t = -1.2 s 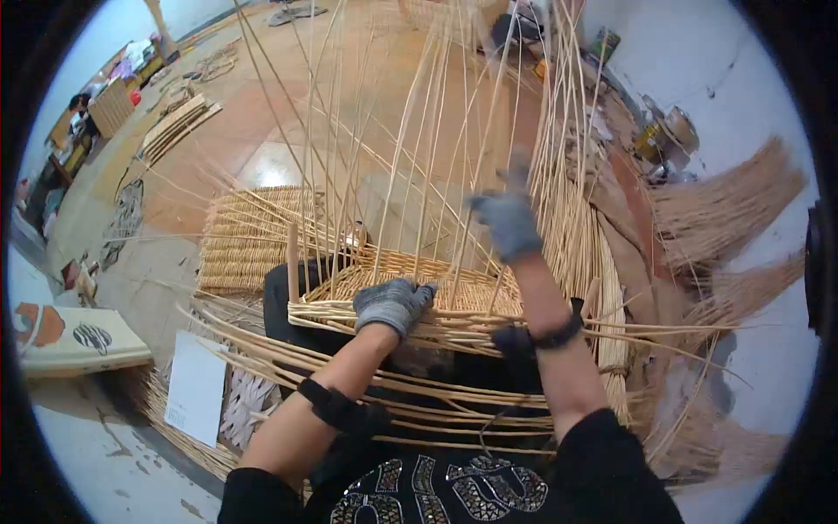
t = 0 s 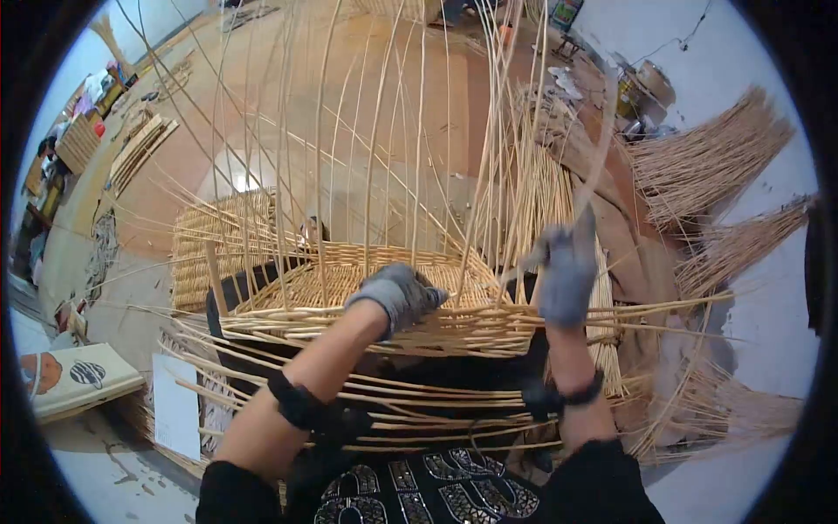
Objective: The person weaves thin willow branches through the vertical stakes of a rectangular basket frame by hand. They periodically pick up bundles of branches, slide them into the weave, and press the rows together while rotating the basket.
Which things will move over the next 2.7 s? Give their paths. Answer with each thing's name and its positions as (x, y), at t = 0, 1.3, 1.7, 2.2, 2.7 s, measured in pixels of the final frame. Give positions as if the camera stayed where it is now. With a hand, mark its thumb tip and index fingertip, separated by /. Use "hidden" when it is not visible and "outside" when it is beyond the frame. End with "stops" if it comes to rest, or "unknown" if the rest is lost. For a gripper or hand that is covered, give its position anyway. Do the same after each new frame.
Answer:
rectangular willow basket: (373, 299) (372, 322) (371, 311) (371, 311) (374, 296)
long willow branch: hidden (381, 445) (342, 444) (335, 361) (290, 318)
left hand: (449, 287)/(423, 285) (240, 293)/(236, 278) (282, 428)/(285, 405) (215, 413)/(212, 401) (269, 315)/(275, 303)
right hand: (544, 223)/(544, 200) (533, 365)/(540, 318) (400, 457)/(402, 442) (333, 485)/(332, 461) (182, 333)/(201, 326)

